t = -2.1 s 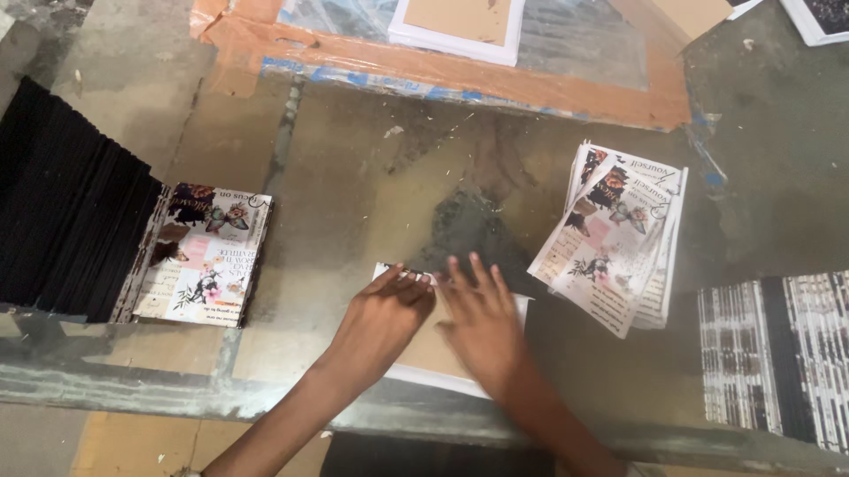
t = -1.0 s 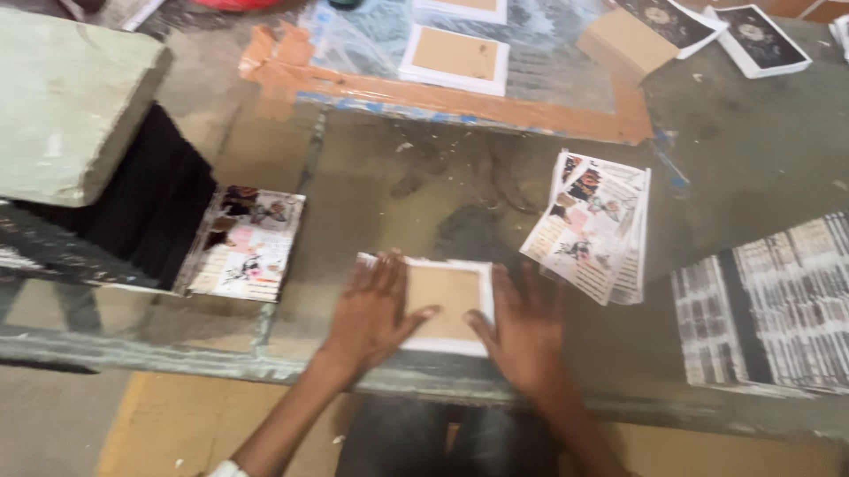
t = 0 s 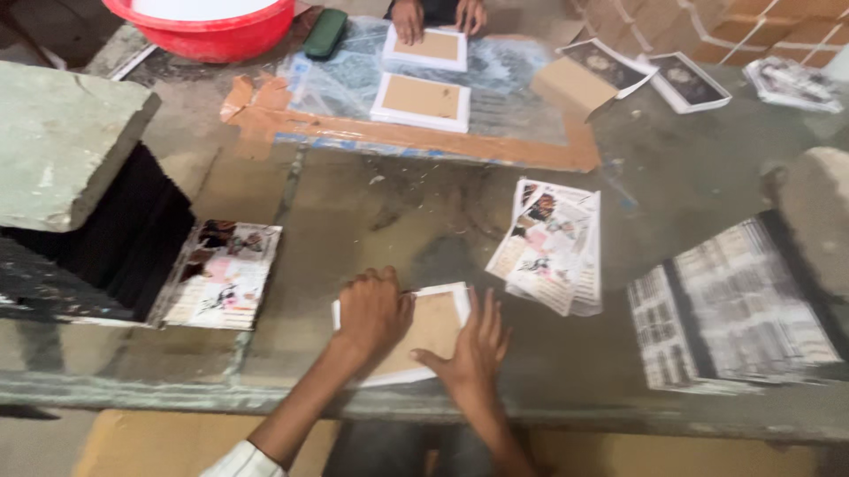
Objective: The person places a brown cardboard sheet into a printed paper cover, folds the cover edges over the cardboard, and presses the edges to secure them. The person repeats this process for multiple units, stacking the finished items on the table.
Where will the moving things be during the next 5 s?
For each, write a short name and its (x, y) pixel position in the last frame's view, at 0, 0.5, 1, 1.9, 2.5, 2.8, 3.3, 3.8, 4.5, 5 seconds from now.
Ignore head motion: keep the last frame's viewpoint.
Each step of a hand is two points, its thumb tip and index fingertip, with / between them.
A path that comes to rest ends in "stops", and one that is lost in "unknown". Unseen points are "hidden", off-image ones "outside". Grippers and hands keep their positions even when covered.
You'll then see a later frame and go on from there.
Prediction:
cardboard sheet with printed paper cover: (409, 334) (436, 346) (443, 402) (427, 333) (423, 334) (414, 340) (421, 331) (433, 347) (422, 373) (422, 370)
left hand: (408, 291)/(385, 289) (411, 313)/(414, 330) (436, 400)/(484, 349) (412, 329)/(410, 290) (400, 346)/(412, 313) (452, 360)/(430, 301) (391, 325)/(391, 275) (400, 368)/(399, 374) (386, 303)/(403, 322) (399, 310)/(403, 307)
right hand: (409, 355)/(477, 291) (459, 374)/(458, 343) (480, 400)/(479, 377) (467, 325)/(451, 297) (429, 352)/(453, 293) (448, 352)/(470, 293) (417, 378)/(455, 304) (460, 355)/(476, 306) (467, 311)/(450, 321) (457, 325)/(451, 311)

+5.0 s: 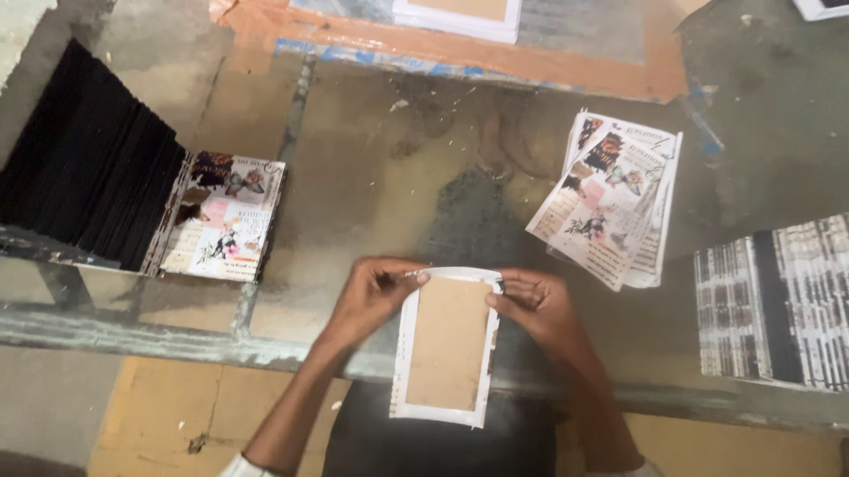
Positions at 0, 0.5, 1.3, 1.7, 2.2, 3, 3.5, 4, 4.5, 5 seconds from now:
cardboard sheet with printed paper cover: (447, 346) (433, 357) (442, 367) (437, 364) (447, 362) (501, 341) (475, 342) (472, 350) (455, 373) (454, 366)
left hand: (426, 278)/(432, 274) (422, 332)/(430, 281) (479, 264)/(486, 242) (501, 219)/(510, 193) (488, 254)/(471, 234) (473, 331)/(485, 308) (446, 275)/(460, 288) (452, 285)/(453, 285) (462, 352)/(477, 293) (456, 341)/(473, 314)
right hand: (492, 300)/(486, 282) (468, 320)/(457, 302) (449, 352)/(458, 313) (445, 343)/(534, 279) (448, 392)/(523, 292) (522, 333)/(516, 311) (535, 290)/(509, 295) (521, 308)/(511, 295) (500, 328)/(501, 317) (472, 377)/(484, 307)

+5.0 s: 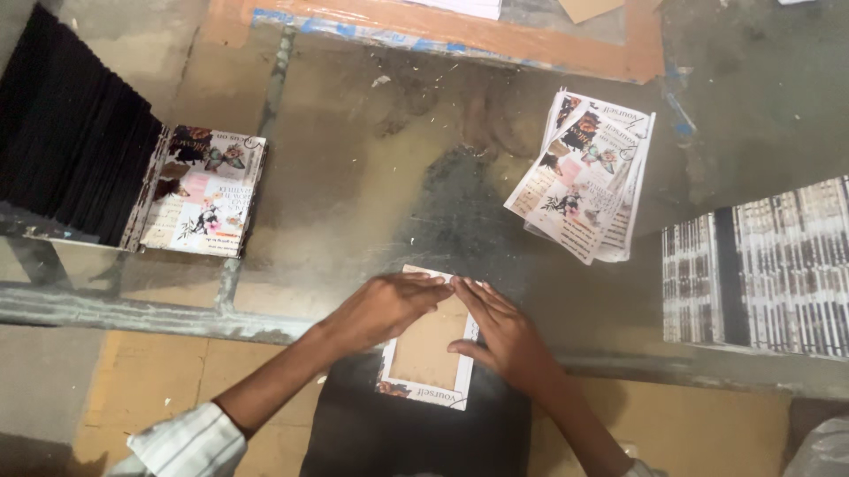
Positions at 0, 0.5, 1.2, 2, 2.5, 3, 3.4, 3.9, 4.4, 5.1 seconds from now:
cardboard sheet with printed paper cover: (430, 339) (431, 343) (429, 351) (262, 154) (198, 195) stops
cardboard sheet with printed paper cover: (574, 182) (574, 182) (574, 182) (574, 182) (574, 182) (570, 201) (482, 366) (408, 326) (416, 283) (418, 277)
left hand: (432, 314)/(448, 288) (499, 249)/(503, 235) (519, 278)/(533, 257) (183, 200)/(214, 225) (267, 269)/(263, 273) (394, 267)/(390, 246) (425, 384)/(478, 339) (398, 319)/(426, 289) (384, 258)/(404, 228) (397, 258)/(403, 244)
right hand: (446, 350)/(459, 281) (450, 346)/(468, 286) (449, 349)/(538, 281) (474, 346)/(535, 286) (501, 262)/(534, 219) (543, 243)/(548, 235) (585, 331)/(593, 315) (456, 316)/(462, 290) (462, 263)/(457, 239) (412, 293)/(433, 236)

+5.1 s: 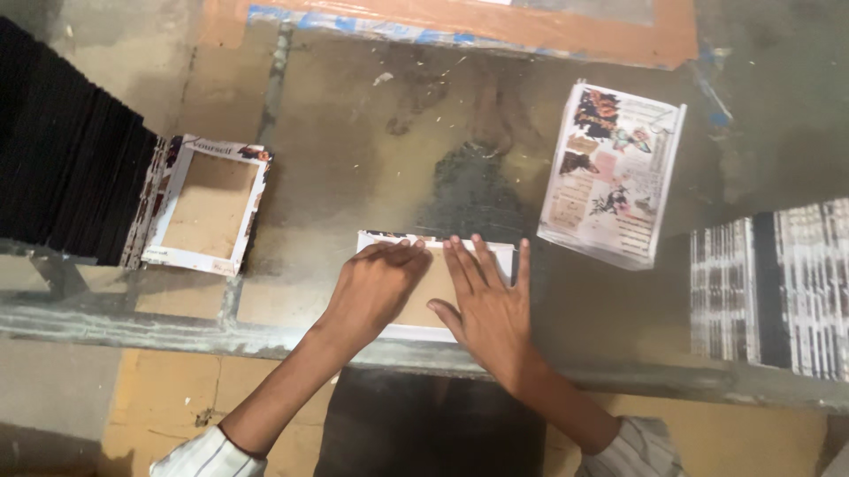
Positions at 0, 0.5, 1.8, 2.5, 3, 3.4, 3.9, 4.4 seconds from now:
cardboard sheet with printed paper cover: (435, 288) (432, 290) (448, 297) (463, 289) (435, 161) (369, 54) outside (447, 256)
left hand: (413, 268)/(419, 254) (487, 321)/(461, 238) (403, 323)/(377, 273) (423, 348)/(418, 286) (419, 192)/(410, 177) unknown
right hand: (430, 304)/(451, 244) (468, 307)/(505, 248) (461, 259)/(466, 246) (563, 257)/(557, 251) (585, 276)/(574, 252) (524, 313)/(535, 297) (528, 326)/(537, 313) (539, 323)/(536, 275)

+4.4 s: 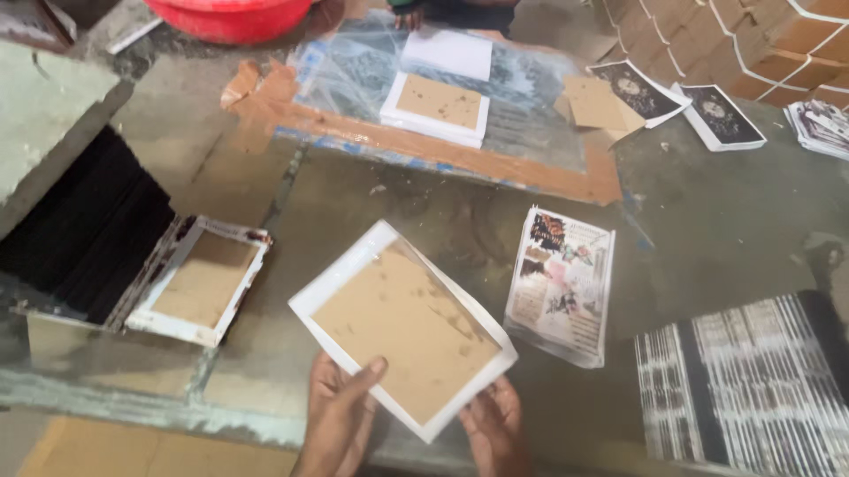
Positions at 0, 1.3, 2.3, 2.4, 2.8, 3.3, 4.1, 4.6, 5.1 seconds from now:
cardboard sheet with printed paper cover: (402, 329) (386, 404) (396, 392) (397, 393) (391, 394) (383, 399) (402, 382) (432, 375) (487, 369)
left hand: (377, 357)/(366, 321) (360, 363)/(378, 344) (359, 377)/(377, 352) (359, 376)/(376, 353) (366, 378)/(376, 361) (386, 424)/(364, 336) (355, 391)/(355, 396) outside/(436, 404) outside/(419, 434)
right hand: (481, 395)/(480, 351) (442, 379)/(445, 353) (404, 410)/(430, 349) (415, 406)/(448, 349) (395, 403)/(434, 339) (406, 410)/(445, 352) (439, 415)/(499, 363) (487, 427)/(477, 390) (484, 428)/(483, 405)

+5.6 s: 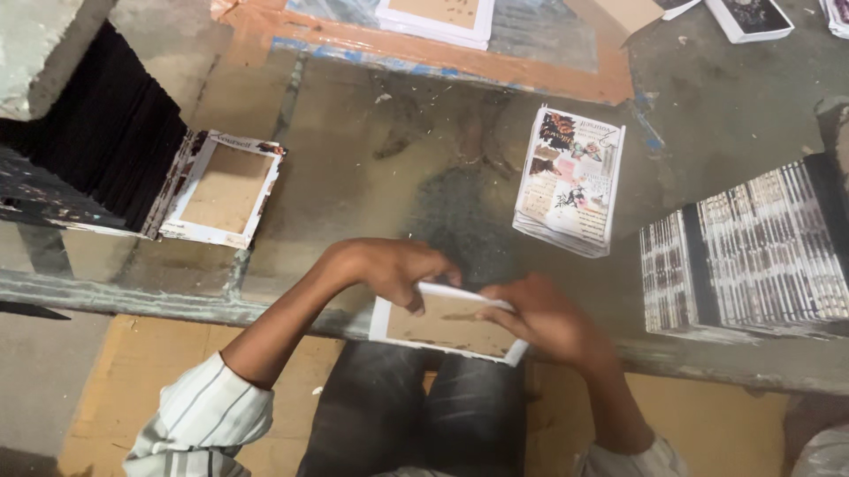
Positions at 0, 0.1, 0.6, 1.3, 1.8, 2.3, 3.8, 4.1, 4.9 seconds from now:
cardboard sheet with printed paper cover: (451, 322) (452, 322) (442, 282) (441, 276) (437, 281) (435, 283) (443, 315) stops
left hand: (420, 315)/(455, 286) (424, 310)/(457, 288) (418, 261)/(433, 235) (410, 282)/(421, 260) (455, 307)/(416, 246) (440, 316)/(402, 249) (421, 239)/(433, 257) (417, 233)/(430, 255) (418, 252)/(432, 254)
right hand: (482, 318)/(481, 304) (486, 313)/(484, 294) (480, 270)/(466, 242) (446, 294)/(464, 240) (459, 303)/(506, 240) (448, 306)/(467, 249) (479, 272)/(466, 276) (499, 260)/(476, 268) (484, 269)/(475, 271)

